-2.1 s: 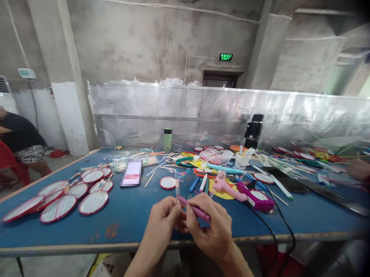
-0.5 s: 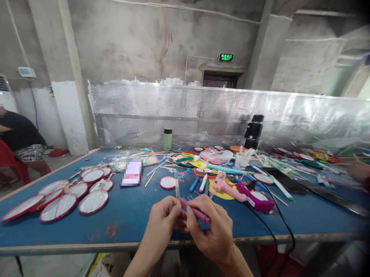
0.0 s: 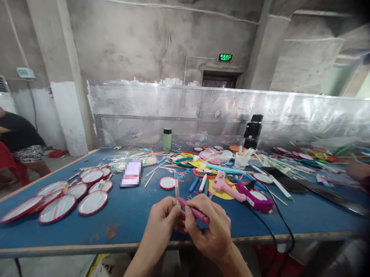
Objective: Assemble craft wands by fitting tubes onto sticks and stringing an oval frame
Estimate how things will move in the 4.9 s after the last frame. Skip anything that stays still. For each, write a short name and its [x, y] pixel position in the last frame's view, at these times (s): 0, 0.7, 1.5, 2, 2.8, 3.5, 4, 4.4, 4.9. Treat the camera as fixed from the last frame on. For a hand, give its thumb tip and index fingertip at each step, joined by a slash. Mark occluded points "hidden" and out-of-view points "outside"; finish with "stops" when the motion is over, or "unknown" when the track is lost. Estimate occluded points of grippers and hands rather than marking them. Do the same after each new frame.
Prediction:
wooden craft stick with colored bands: [177, 192] [177, 192] [177, 192] [177, 190] [179, 193] [180, 193] [184, 194] [183, 183] [184, 180]
pink-purple marker: [194, 210] [198, 212] [195, 213] [195, 210] [229, 192] [205, 168] [214, 163] [210, 165] [208, 173]
left hand: [188, 202]/[184, 217] [186, 202]/[184, 214] [186, 202]/[185, 214] [187, 201]/[184, 214] [187, 203]/[186, 213] [187, 202]/[186, 211] [193, 206]/[192, 212] [190, 194]/[185, 199] [189, 187]/[185, 193]
right hand: [190, 210]/[186, 210] [193, 211]/[190, 211] [190, 213]/[187, 213] [192, 210]/[188, 210] [223, 192]/[219, 184] [204, 166]/[197, 164] [213, 164]/[206, 159] [209, 166]/[205, 166] [206, 169]/[208, 177]

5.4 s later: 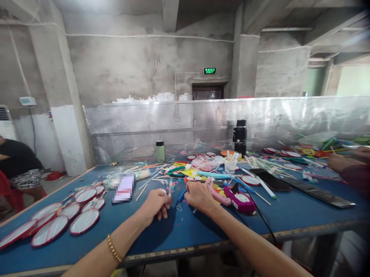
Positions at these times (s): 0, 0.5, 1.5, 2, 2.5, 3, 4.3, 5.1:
wooden craft stick with colored bands: [170, 190] [168, 192] [169, 198] [168, 203] stops
small round red-rimmed frame: [162, 192] [162, 192] [162, 192] [162, 192] [162, 192] [162, 192] [159, 194] [152, 218]
left hand: [174, 197]/[172, 204] [174, 197]/[170, 204] [161, 207]/[163, 207] [157, 222]/[159, 225] [156, 222]/[159, 224] [154, 222]/[157, 225] [160, 204]/[159, 183] [150, 229]/[152, 199]
right hand: [190, 192]/[188, 191] [182, 186]/[181, 189] [172, 206]/[174, 208] [172, 209]/[172, 210] [177, 204]/[176, 207] [170, 212]/[172, 205] [178, 202]/[182, 201] [178, 208]/[173, 207]

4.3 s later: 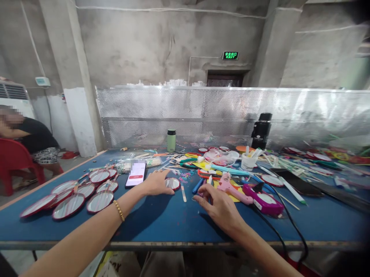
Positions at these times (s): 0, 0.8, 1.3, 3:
small round red-rimmed frame: [172, 184] [167, 208] [168, 208] [167, 212]
left hand: [174, 195]/[172, 173] [166, 219]/[167, 189] [167, 219]/[167, 189] [158, 210]/[158, 194]
right hand: [196, 196]/[200, 195] [196, 202]/[190, 200] [193, 203]/[188, 201] [241, 189]/[238, 190]

